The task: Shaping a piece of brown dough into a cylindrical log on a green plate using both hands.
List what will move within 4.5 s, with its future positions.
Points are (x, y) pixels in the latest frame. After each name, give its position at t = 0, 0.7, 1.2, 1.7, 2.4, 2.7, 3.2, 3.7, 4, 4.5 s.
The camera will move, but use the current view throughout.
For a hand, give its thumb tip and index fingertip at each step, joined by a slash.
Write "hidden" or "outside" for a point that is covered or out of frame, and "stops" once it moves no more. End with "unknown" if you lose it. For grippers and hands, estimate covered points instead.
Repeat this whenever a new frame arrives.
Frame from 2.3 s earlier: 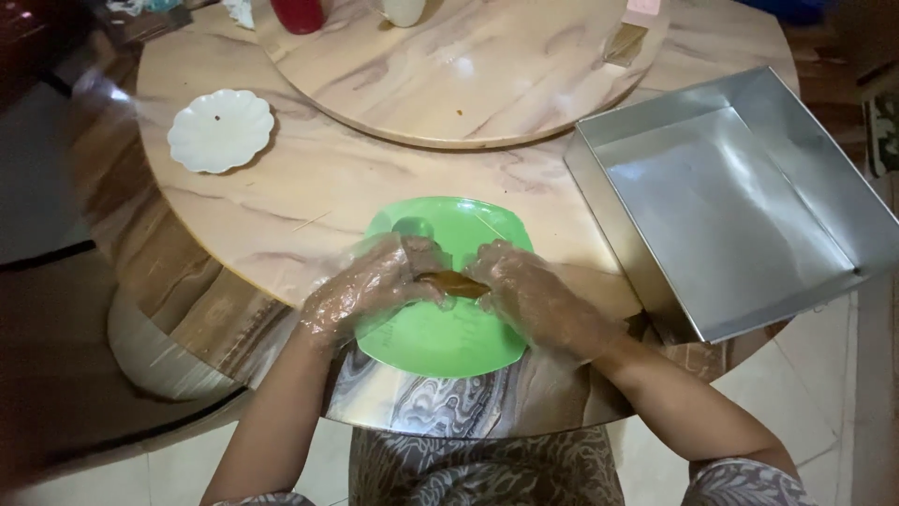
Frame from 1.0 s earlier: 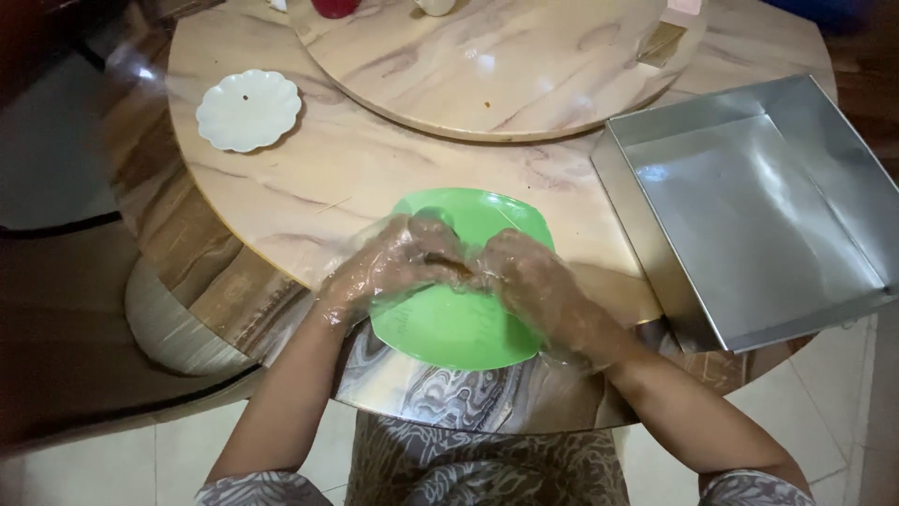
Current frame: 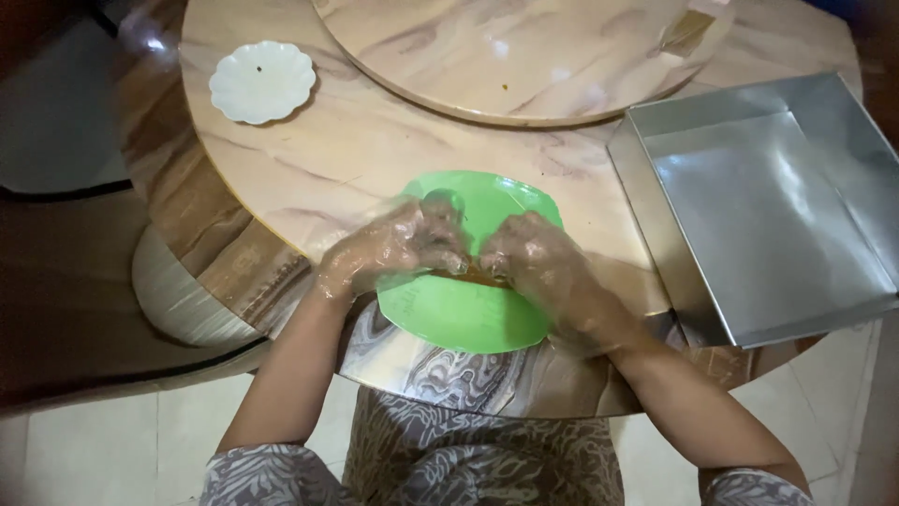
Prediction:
piece of brown dough: (473, 274) (465, 260) (474, 265) (478, 271) (488, 268) (480, 263) (478, 262) (467, 262) (474, 263) (452, 252)
left hand: (463, 270)/(477, 246) (445, 272)/(461, 241) (435, 283)/(453, 250) (450, 284)/(460, 249) (477, 287)/(490, 254) (483, 279)/(490, 253) (479, 281)/(489, 253) (483, 287)/(490, 259) (473, 278)/(480, 257) (465, 287)/(473, 260)
right hand: (487, 260)/(491, 257) (477, 268)/(483, 265) (501, 289)/(505, 271) (514, 299)/(505, 269) (517, 291)/(511, 265) (495, 289)/(499, 277) (501, 281)/(501, 274) (484, 286)/(490, 277) (482, 272)/(485, 268) (484, 279)/(468, 264)

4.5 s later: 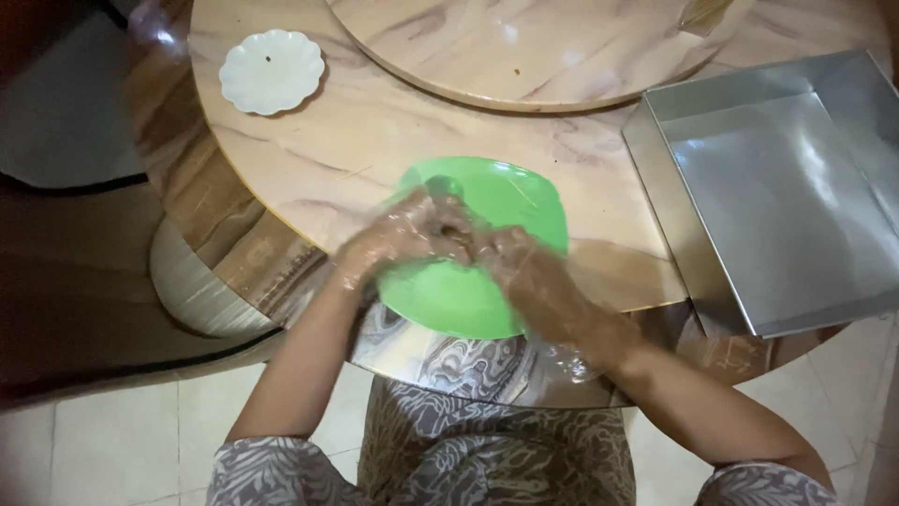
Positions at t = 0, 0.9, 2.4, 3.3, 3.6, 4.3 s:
piece of brown dough: (462, 239) (464, 236) (455, 231) (481, 236) (506, 239) (498, 237)
left hand: (476, 274)/(484, 246) (470, 245)/(482, 208) (432, 244)/(451, 195) (495, 253)/(494, 233) (495, 244)/(489, 234) (487, 243)/(487, 235)
right hand: (494, 267)/(479, 251) (490, 242)/(483, 226) (479, 251)/(495, 214) (513, 233)/(510, 220) (503, 250)/(515, 241) (515, 244)/(516, 234)

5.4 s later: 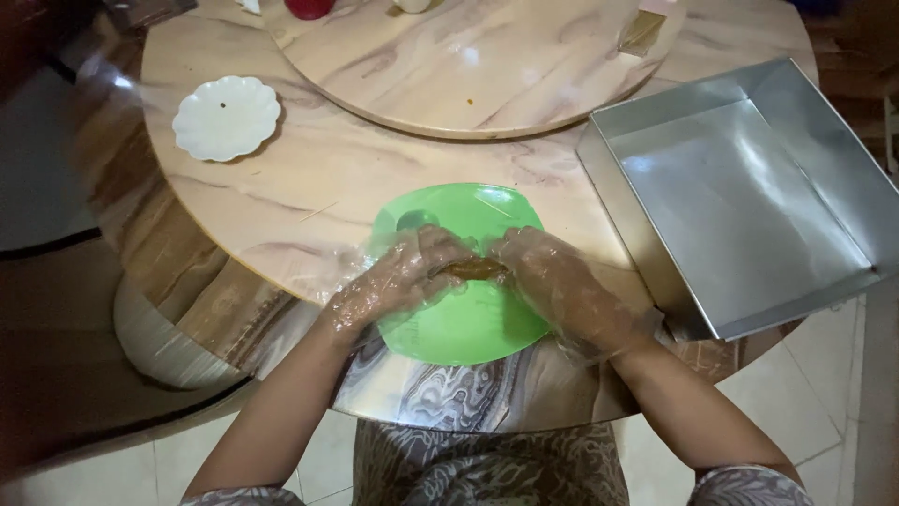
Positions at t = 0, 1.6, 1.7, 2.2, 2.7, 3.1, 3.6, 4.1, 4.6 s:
piece of brown dough: (473, 268) (452, 267) (448, 265) (463, 262) (459, 271) (475, 274) (465, 275) (459, 283) (465, 287)
left hand: (460, 282)/(472, 256) (437, 277)/(450, 258) (444, 277)/(450, 255) (458, 273)/(458, 253) (457, 264)/(455, 274) (446, 246)/(450, 245) (483, 335)/(473, 238) (452, 310)/(465, 244) (474, 290)/(463, 291)
right hand: (492, 275)/(490, 265) (457, 285)/(455, 254) (461, 279)/(460, 256) (449, 283)/(447, 247) (481, 263)/(475, 263) (467, 278)/(453, 248) (469, 310)/(448, 231) (471, 285)/(448, 239) (468, 291)/(466, 274)

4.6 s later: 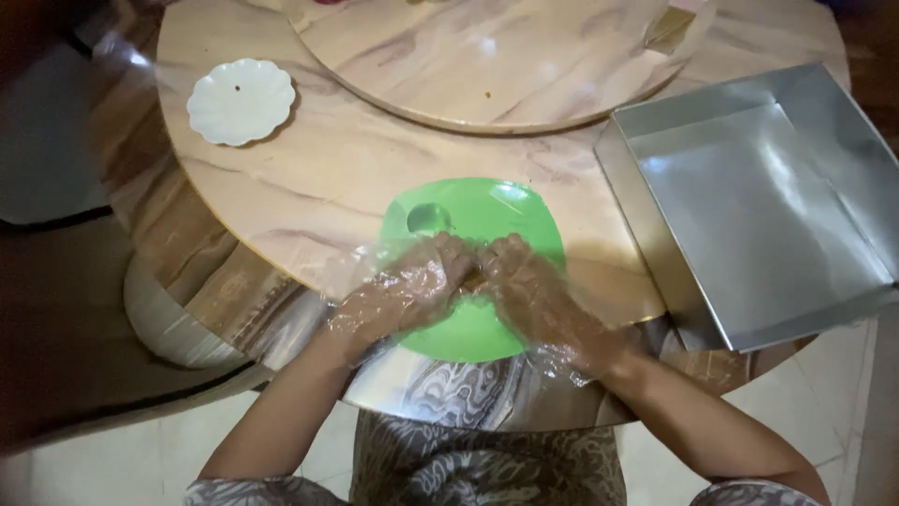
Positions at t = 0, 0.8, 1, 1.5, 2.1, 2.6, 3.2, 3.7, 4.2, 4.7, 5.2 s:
piece of brown dough: (473, 280) (466, 277) (466, 270) (451, 273) (449, 263) (478, 266) (486, 272) (475, 265) (472, 264) (469, 266) (479, 263)
left hand: (482, 283)/(472, 284) (446, 278)/(459, 250) (451, 280)/(454, 254) (462, 301)/(473, 266) (471, 282)/(470, 264) (466, 265)/(457, 257) (474, 286)/(468, 249) (471, 292)/(470, 260) (467, 283)/(464, 262) (477, 270)/(472, 266) (466, 270)/(467, 250)
right hand: (476, 283)/(475, 266) (498, 286)/(484, 266) (503, 273)/(491, 266) (464, 252)/(462, 254) (462, 263)/(454, 256) (498, 269)/(488, 257) (491, 264)/(499, 276) (493, 276)/(486, 252) (486, 272)/(485, 259) (451, 271)/(476, 268) (493, 282)/(484, 244)

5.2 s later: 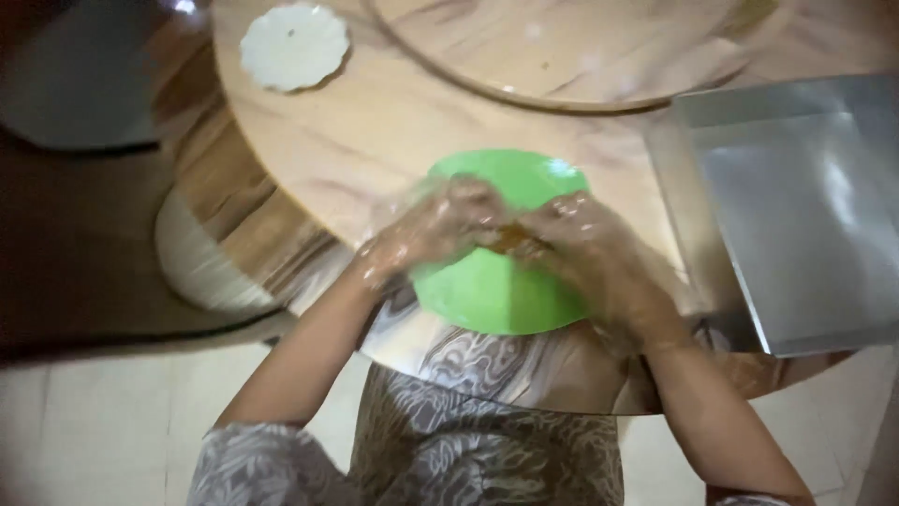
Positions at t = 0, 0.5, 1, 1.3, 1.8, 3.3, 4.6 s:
piece of brown dough: (511, 236) (521, 241) (515, 245) (508, 241) (494, 240) (532, 259) (519, 247)
left hand: (497, 240)/(501, 221) (505, 254)/(514, 226) (496, 246)/(496, 245) (476, 248)/(488, 219) (484, 250)/(503, 229) (500, 275)/(507, 251) (503, 262)/(506, 239)
right hand: (522, 257)/(518, 218) (545, 261)/(527, 223) (553, 253)/(523, 241) (559, 262)/(536, 240) (500, 247)/(502, 238) (541, 287)/(529, 260) (527, 263)/(533, 251)

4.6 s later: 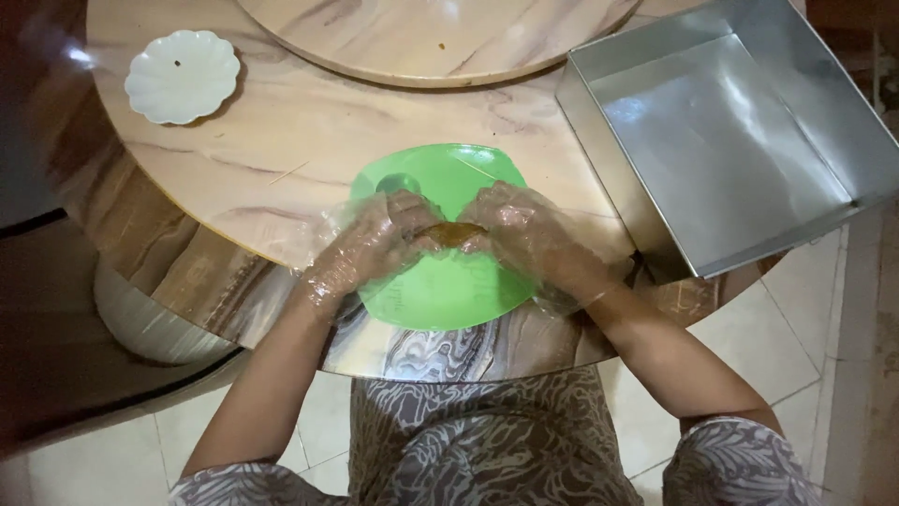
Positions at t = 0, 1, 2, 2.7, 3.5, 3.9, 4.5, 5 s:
piece of brown dough: (452, 233) (444, 238) (428, 240) (423, 242) (428, 231) (431, 226) (458, 220) (438, 232)
left hand: (441, 252)/(439, 228) (415, 259)/(416, 224) (426, 254)/(438, 232) (434, 232)/(444, 200) (609, 251)/(598, 249) (605, 251)/(594, 243) (515, 251)/(506, 231) (429, 243)/(429, 228)
right hand: (468, 246)/(471, 234) (485, 250)/(484, 233) (442, 234)/(445, 232) (430, 230)/(439, 215) (479, 126)/(497, 81) (423, 171)/(433, 106) (456, 247)/(441, 213) (433, 250)/(437, 248)

